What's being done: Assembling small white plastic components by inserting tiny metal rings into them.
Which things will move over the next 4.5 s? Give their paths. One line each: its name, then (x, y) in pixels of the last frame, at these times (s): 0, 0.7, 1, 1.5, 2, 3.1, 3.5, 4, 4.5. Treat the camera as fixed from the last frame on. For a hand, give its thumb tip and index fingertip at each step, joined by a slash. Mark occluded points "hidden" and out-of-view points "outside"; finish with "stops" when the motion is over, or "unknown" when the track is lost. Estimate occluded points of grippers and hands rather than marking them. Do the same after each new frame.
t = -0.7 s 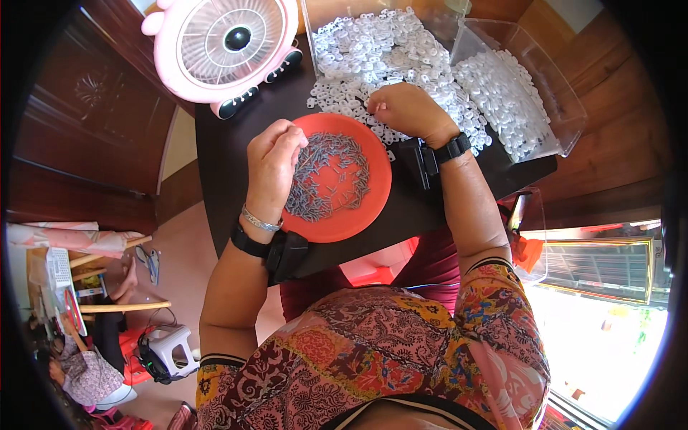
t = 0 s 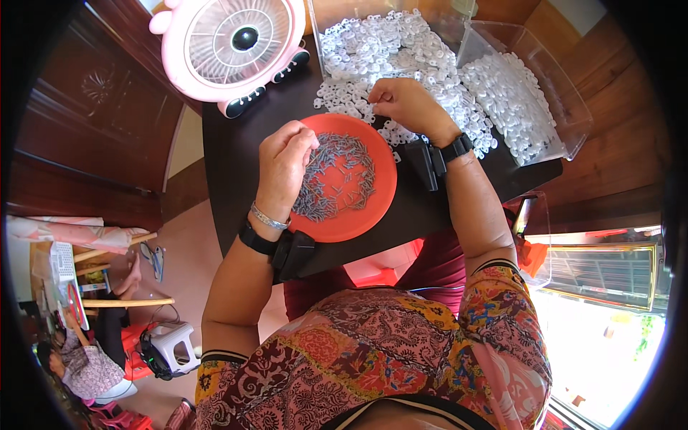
small white plastic piece: hidden (321, 132) (291, 121) (298, 123) (294, 123) (322, 142) stops
tiny metal ring: hidden hidden hidden hidden (317, 145) (327, 136) stops
left hand: (310, 132)/(315, 148) (319, 135)/(325, 146) (293, 124)/(296, 137) (299, 127)/(301, 140) (296, 125)/(301, 138) (321, 145)/(320, 156) stops
right hand: (376, 109)/(375, 102) (331, 139)/(326, 132) (334, 201)/(319, 188) (329, 170)/(320, 166) (329, 148)/(317, 143) (334, 138)/(326, 131) stops

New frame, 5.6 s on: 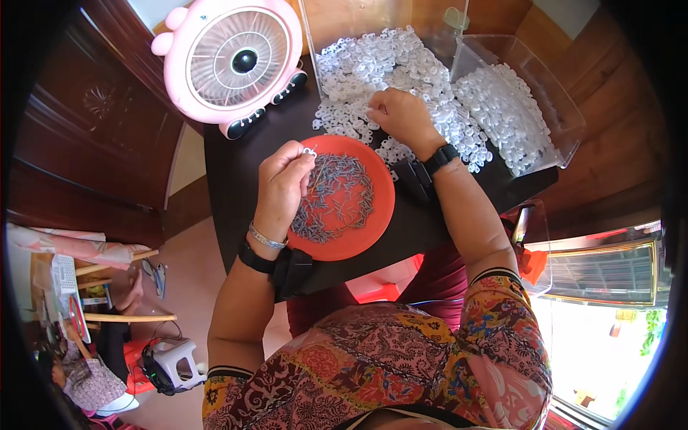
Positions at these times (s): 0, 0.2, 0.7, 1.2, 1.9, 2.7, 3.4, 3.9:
small white plastic piece: hidden (354, 113) (320, 153) (331, 146) (322, 150) (320, 157) hidden hidden
left hand: (309, 154)/(311, 170) (310, 156)/(315, 171) (305, 152)/(315, 164) (310, 155)/(317, 170) (314, 159)/(318, 173) (314, 157)/(323, 169) (311, 158)/(327, 173) (305, 155)/(319, 159)
right hand: (372, 110)/(375, 108) (358, 111)/(355, 113) (329, 155)/(317, 146) (330, 138)/(324, 142) (329, 151)/(317, 146) (326, 175)/(314, 152) (322, 173)/(321, 162) (317, 174)/(306, 149)

